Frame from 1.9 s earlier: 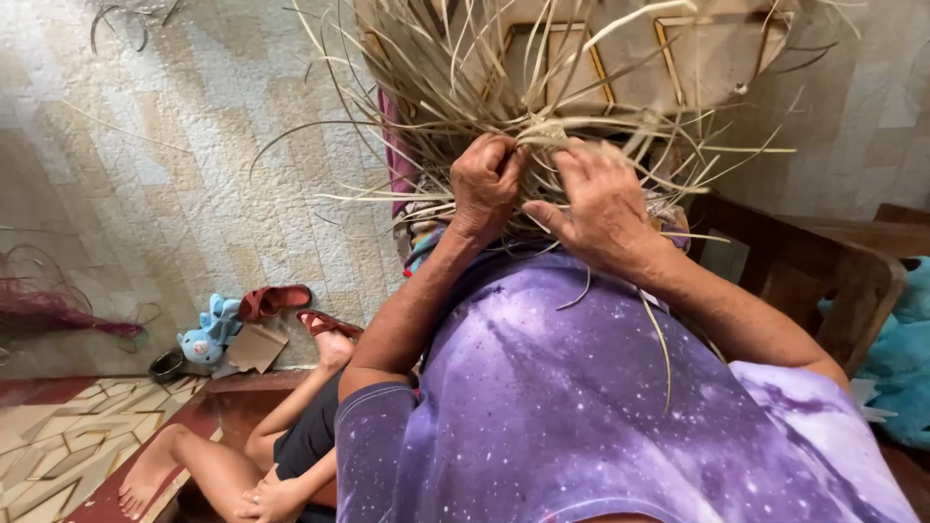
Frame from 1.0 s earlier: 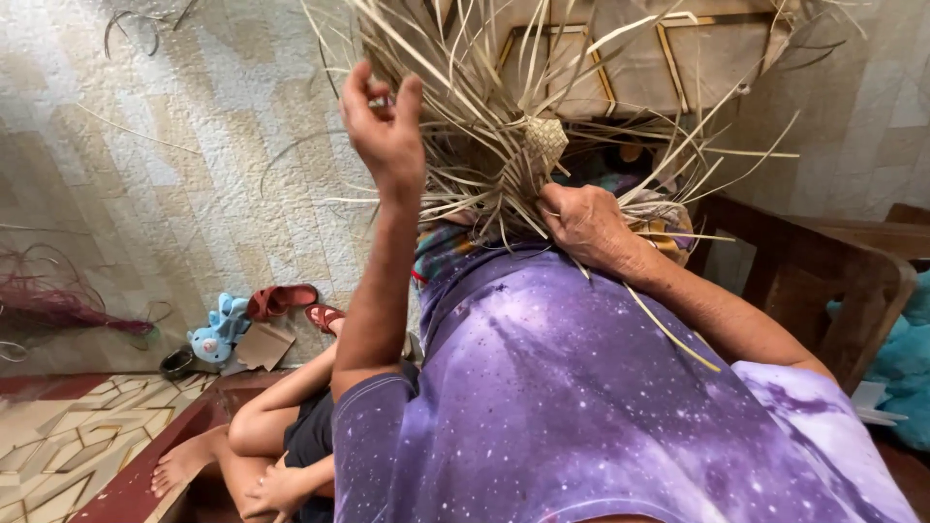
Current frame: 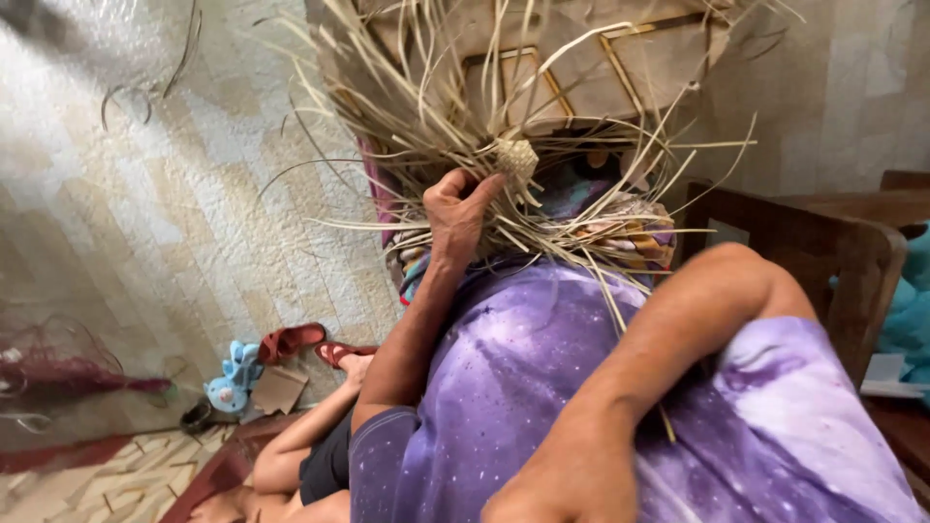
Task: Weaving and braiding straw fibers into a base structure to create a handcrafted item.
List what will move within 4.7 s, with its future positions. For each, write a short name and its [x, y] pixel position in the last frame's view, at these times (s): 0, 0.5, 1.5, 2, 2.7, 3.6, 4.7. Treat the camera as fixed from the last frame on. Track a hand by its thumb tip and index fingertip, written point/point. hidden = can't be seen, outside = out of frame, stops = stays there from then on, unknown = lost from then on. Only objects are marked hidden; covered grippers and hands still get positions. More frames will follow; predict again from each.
woven straw piece with long loose strands: [513, 161] [513, 166] [488, 165] [487, 168] [502, 167] [499, 165] [490, 179]
left hand: [497, 178]/[487, 182] [495, 184]/[488, 184] [493, 177]/[479, 177] [489, 170]/[486, 180] [440, 189]/[441, 205] [314, 218]/[234, 234] [463, 207]/[461, 204]
right hand: [574, 470]/[503, 462] [520, 374]/[470, 381] [498, 176]/[479, 163] [488, 189]/[486, 182] [534, 165]/[529, 157] [506, 178]/[510, 144] [493, 192]/[501, 160]

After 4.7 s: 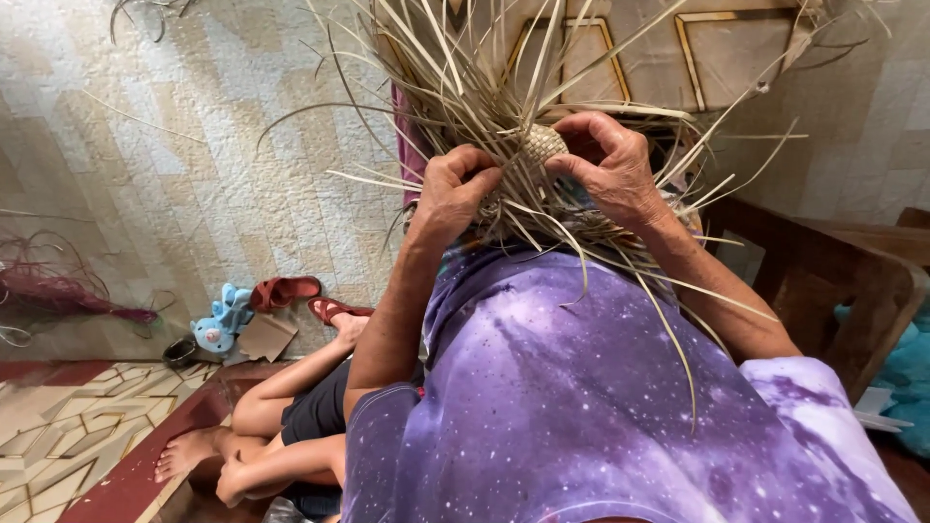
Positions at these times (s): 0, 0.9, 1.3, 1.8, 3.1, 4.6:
woven straw piece with long loose strands: [539, 147] [546, 144] [551, 149] [560, 146] [542, 140] [558, 141]
left hand: [505, 173]/[504, 170] [512, 164]/[516, 158] [525, 169]/[527, 170] [536, 169]/[537, 171] [543, 159]/[542, 161] [533, 154]/[530, 162]
right hand: [539, 162]/[553, 128] [520, 198]/[526, 194] [559, 181]/[551, 175] [551, 192]/[558, 193] [537, 157]/[529, 137] [559, 191]/[546, 182]

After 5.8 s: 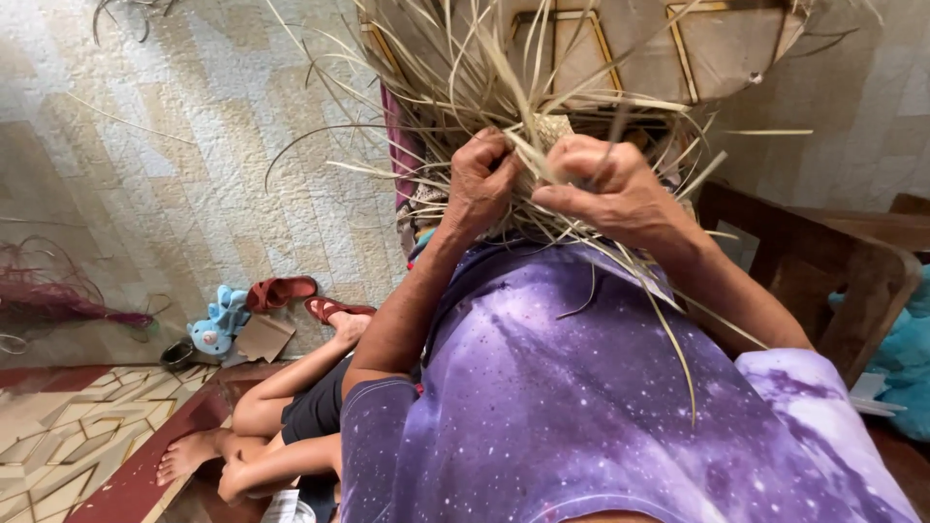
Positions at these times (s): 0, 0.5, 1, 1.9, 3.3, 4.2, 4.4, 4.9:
left hand: [524, 150]/[510, 171] [528, 152]/[518, 170] [535, 149]/[535, 149] [533, 148]/[540, 132] [533, 141]/[519, 122] [378, 25]/[364, 16] [432, 115]/[423, 133] [524, 149]/[510, 165]
right hand: [532, 200]/[543, 200] [558, 167]/[572, 155] [549, 176]/[554, 160] [530, 128]/[538, 132] [590, 139]/[581, 153] [533, 197]/[567, 213] [535, 194]/[541, 200] [530, 210]/[542, 213]

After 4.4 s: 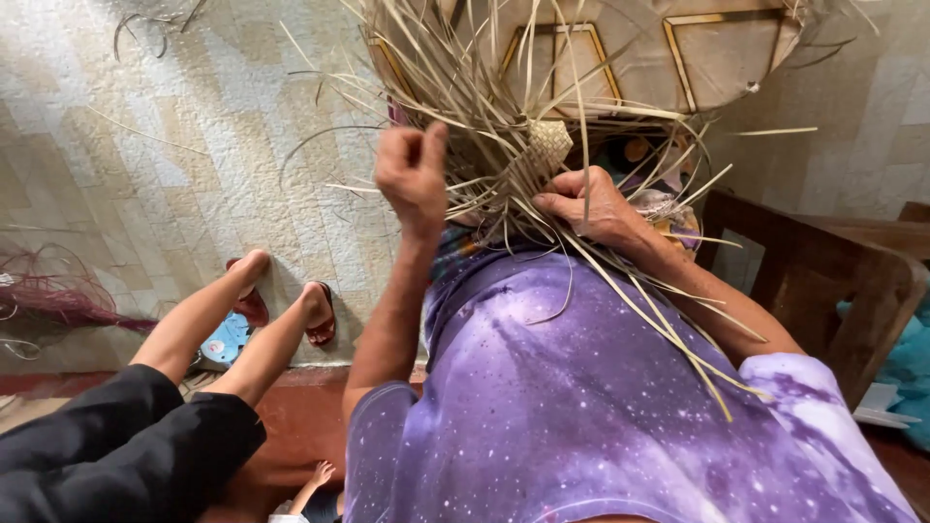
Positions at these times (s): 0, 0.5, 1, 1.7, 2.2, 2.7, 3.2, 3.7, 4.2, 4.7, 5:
woven straw piece with long loose strands: [545, 145] [542, 146] [538, 145] [518, 142] [529, 139] [545, 142] [539, 151] [543, 158] [551, 158] stops
left hand: [438, 126]/[429, 143] [527, 158]/[514, 174] [527, 150]/[518, 165] [524, 143]/[509, 154] [526, 128]/[525, 144] [484, 136]/[495, 152] [492, 166]/[491, 159] [504, 174]/[501, 178] [516, 182]/[515, 184] [522, 182]/[522, 180] [518, 179]/[517, 175]
right hand: [539, 202]/[544, 208] [534, 217]/[546, 220] [711, 190]/[756, 97] [531, 143]/[514, 129] [504, 177]/[507, 177] [496, 236]/[496, 239] [551, 182]/[548, 132] [550, 180]/[556, 132] [560, 177]/[568, 139] stops

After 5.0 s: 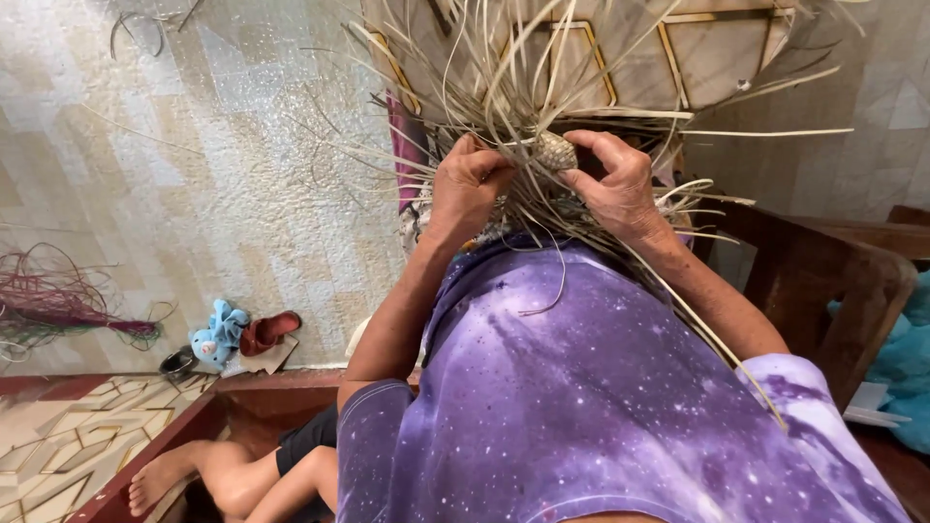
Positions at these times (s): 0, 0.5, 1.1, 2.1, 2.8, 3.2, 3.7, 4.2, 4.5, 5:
left hand: [514, 172]/[514, 168] [522, 161]/[528, 165] [522, 170]/[525, 166] [529, 158]/[526, 161] [528, 158]/[522, 161] [534, 159]/[536, 162] [533, 158]/[527, 170] [538, 164]/[527, 171] [534, 160]/[527, 173] [534, 155]/[529, 171]
right hand: [563, 166]/[568, 131] [528, 162]/[514, 154] [522, 192]/[532, 193] [550, 204]/[546, 198] [544, 157]/[529, 141] [534, 169]/[534, 159] [561, 174]/[555, 162] [549, 171]/[524, 165] [537, 161]/[533, 142] [537, 174]/[541, 167]

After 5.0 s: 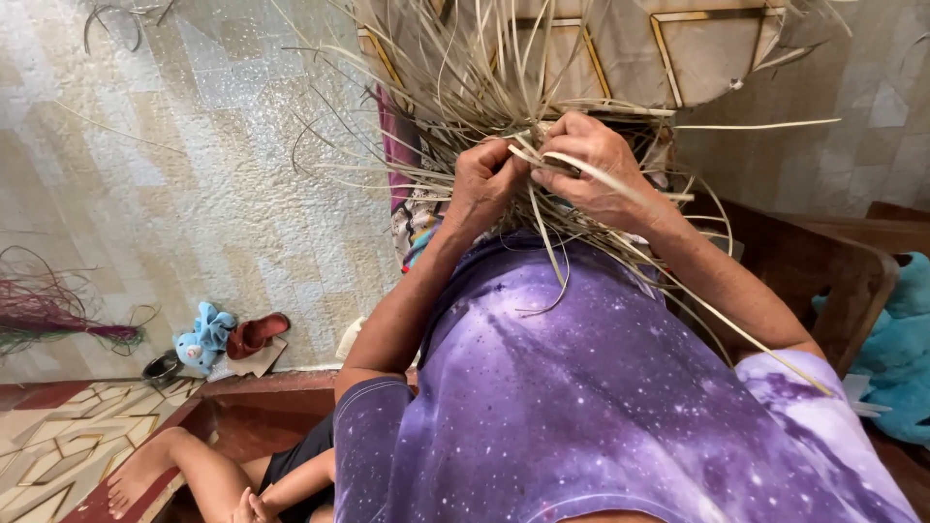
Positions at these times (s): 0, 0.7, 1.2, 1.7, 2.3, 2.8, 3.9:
left hand: [529, 152]/[524, 169] [528, 154]/[524, 159] [529, 156]/[525, 172] [520, 154]/[524, 152] [534, 152]/[527, 158] [534, 148]/[533, 151] [521, 161]/[509, 155]
right hand: [533, 172]/[537, 165] [547, 177]/[548, 177] [541, 163]/[537, 139] [536, 144]/[540, 137] [591, 228]/[614, 148] [562, 203]/[567, 194] [545, 202]/[552, 209]

